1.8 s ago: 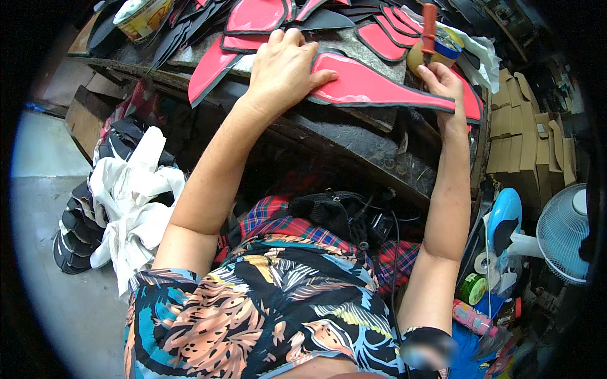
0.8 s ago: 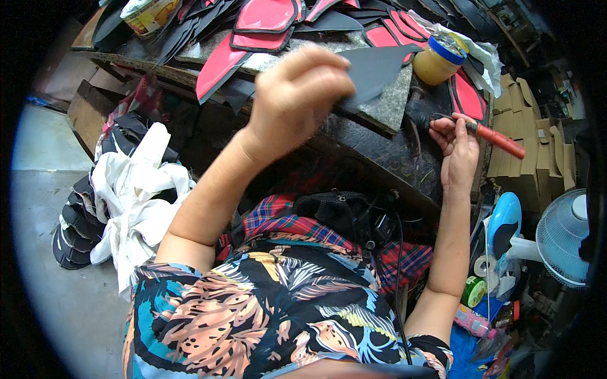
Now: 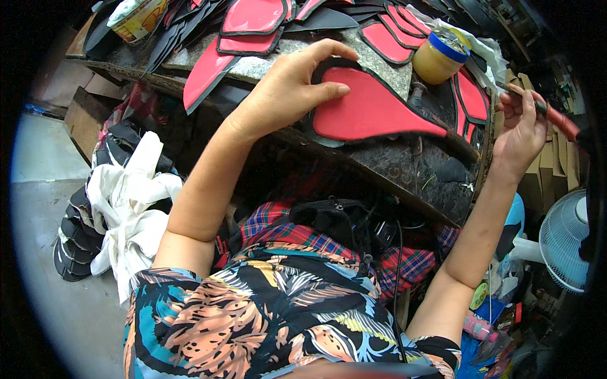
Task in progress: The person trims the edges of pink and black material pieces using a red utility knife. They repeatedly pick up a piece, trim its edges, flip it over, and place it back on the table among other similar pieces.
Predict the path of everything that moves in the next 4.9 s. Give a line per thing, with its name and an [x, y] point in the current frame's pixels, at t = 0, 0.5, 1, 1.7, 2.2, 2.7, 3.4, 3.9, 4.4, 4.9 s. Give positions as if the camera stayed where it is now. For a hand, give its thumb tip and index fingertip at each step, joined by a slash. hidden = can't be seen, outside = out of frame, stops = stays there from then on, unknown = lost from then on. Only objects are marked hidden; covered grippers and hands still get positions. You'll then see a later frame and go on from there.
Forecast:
pink and black tapered material piece: [365, 109] [369, 124] [370, 126] [370, 126] [368, 123] [364, 122] [365, 123] [364, 120] [365, 120] [367, 124]
red-handled knife tool: [548, 114] [439, 57] [434, 56] [435, 55] [413, 35] [402, 40] [414, 41] [407, 38] [419, 41] [394, 32]
left hand: [345, 88]/[352, 57] [361, 88]/[372, 63] [359, 93]/[364, 78] [361, 94]/[360, 79] [348, 87]/[354, 72] [349, 87]/[351, 78] [351, 86]/[351, 76] [348, 81]/[343, 68] [348, 86]/[344, 74] [348, 91]/[344, 66]
right hand: [528, 90]/[528, 85] [396, 65]/[402, 63] [396, 64]/[402, 62] [393, 61]/[399, 61] [378, 54]/[385, 50] [368, 60]/[378, 53] [376, 56]/[383, 54] [364, 59]/[375, 52] [380, 51]/[388, 52] [360, 58]/[371, 51]

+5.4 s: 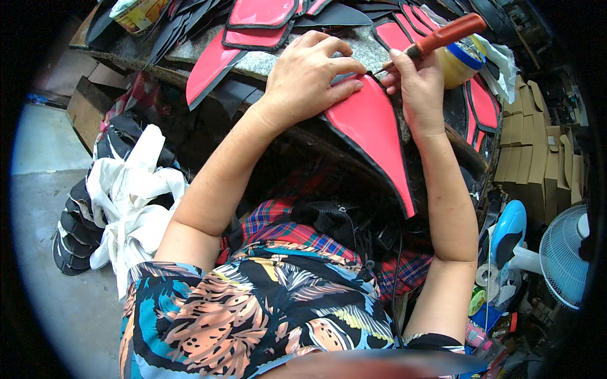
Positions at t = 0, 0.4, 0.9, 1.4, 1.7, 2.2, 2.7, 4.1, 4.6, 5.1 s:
red-handled knife tool: [432, 42] [435, 44] [417, 36] [434, 43] [427, 41] [426, 40] [425, 40] [421, 37] [432, 40] [428, 41]
left hand: [358, 84]/[359, 70] [358, 83]/[359, 70] [356, 80]/[353, 60] [358, 84]/[355, 69] [358, 85]/[355, 69] [357, 85]/[353, 71] [357, 84]/[357, 70] [351, 75]/[344, 63] [351, 81]/[351, 69] [351, 81]/[354, 73]
right hand: [392, 48]/[399, 47] [393, 47]/[400, 51] [374, 51]/[386, 48] [394, 46]/[401, 51] [383, 50]/[393, 50] [390, 45]/[397, 50] [385, 50]/[394, 51] [377, 53]/[387, 51] [391, 52]/[398, 53] [384, 55]/[393, 53]

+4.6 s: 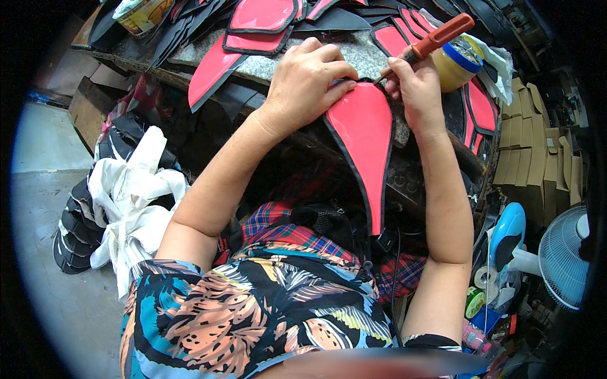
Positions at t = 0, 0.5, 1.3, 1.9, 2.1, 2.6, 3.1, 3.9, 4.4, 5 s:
pink and black tapered material piece: [362, 133] [363, 133] [364, 135] [362, 132] [362, 131] [363, 129] [361, 122] [383, 103] [388, 121] [393, 129]
red-handled knife tool: [429, 44] [424, 45] [423, 49] [413, 44] [412, 43] [417, 30] [432, 65] stops
left hand: [351, 84]/[350, 73] [350, 85]/[353, 76] [345, 88]/[340, 77] [345, 89]/[341, 78] [345, 89]/[341, 78] [342, 86]/[338, 75] [342, 69]/[343, 62] [362, 64]/[373, 69] [367, 59]/[369, 74] [368, 81]/[360, 95]
right hand: [389, 56]/[396, 57] [383, 59]/[391, 57] [375, 63]/[385, 61] [375, 55]/[384, 54] [371, 58]/[379, 56] [395, 57]/[397, 48] [450, 97]/[460, 87] [420, 80]/[427, 74] [417, 90]/[407, 83] [416, 100]/[408, 92]

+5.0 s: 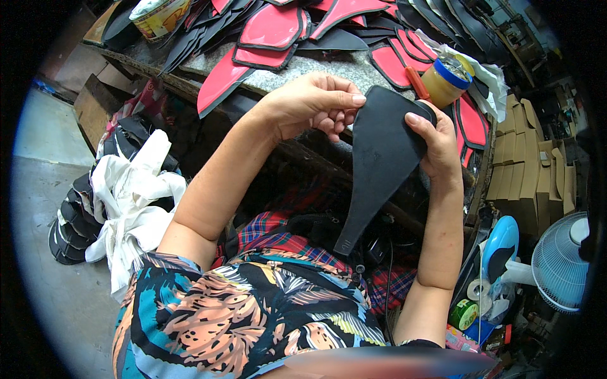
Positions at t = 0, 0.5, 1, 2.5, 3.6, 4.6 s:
pink and black tapered material piece: [385, 142] [383, 135] [385, 131] [373, 175] [405, 123] [390, 141]
left hand: [363, 97]/[356, 110] [363, 92]/[366, 99] [369, 88]/[368, 79] [357, 158]/[373, 132] [375, 88]/[381, 96] [370, 88]/[361, 107]
right hand: [407, 116]/[400, 109] [410, 109]/[404, 100] [421, 107]/[413, 94] [400, 130]/[408, 131] [421, 130]/[411, 111] [402, 140]/[392, 128]

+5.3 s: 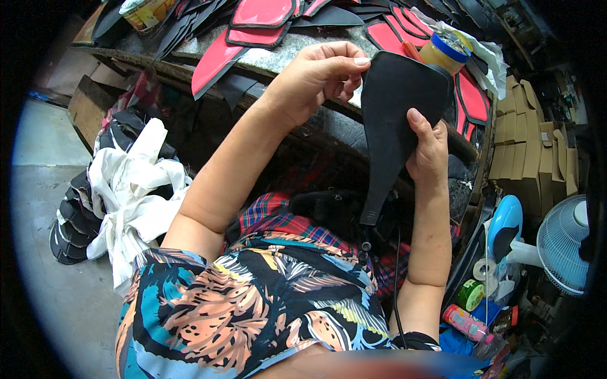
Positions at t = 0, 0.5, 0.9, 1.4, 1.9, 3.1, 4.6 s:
pink and black tapered material piece: [395, 108] [387, 119] [386, 109] [385, 107] [381, 109] [374, 138] [367, 137]
left hand: [364, 59]/[364, 67] [377, 63]/[381, 64] [369, 59]/[377, 49] [375, 71]/[377, 57] [370, 69]/[367, 65] [373, 102]/[372, 93] [373, 96]/[367, 88]
right hand: [410, 110]/[399, 98] [415, 114]/[402, 93] [412, 108]/[400, 91] [410, 110]/[399, 90] [437, 105]/[414, 80] [413, 93]/[402, 99] [396, 109]/[389, 117]

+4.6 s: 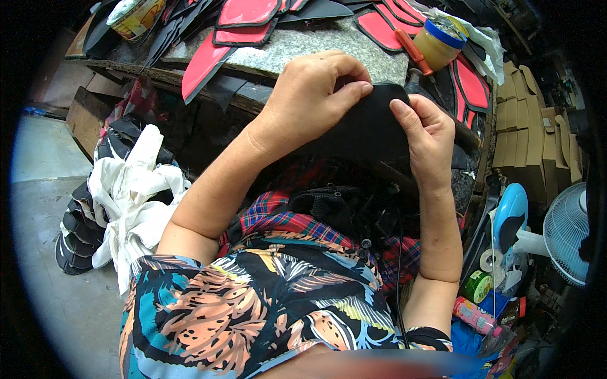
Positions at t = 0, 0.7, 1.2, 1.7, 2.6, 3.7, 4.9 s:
pink and black tapered material piece: [362, 131] [367, 134] [364, 143] [361, 136] [358, 144] [366, 139] [367, 142]
left hand: [366, 88]/[360, 79] [366, 98]/[366, 88] [366, 115]/[366, 106] [361, 98]/[360, 90] [367, 101]/[366, 94] [374, 100]/[371, 91] [373, 116]/[372, 104]
right hand: [391, 100]/[385, 108] [398, 91]/[384, 95] [391, 117]/[387, 120] [392, 114]/[384, 112] [393, 112]/[390, 117] [391, 110]/[389, 114] [393, 114]/[401, 104]

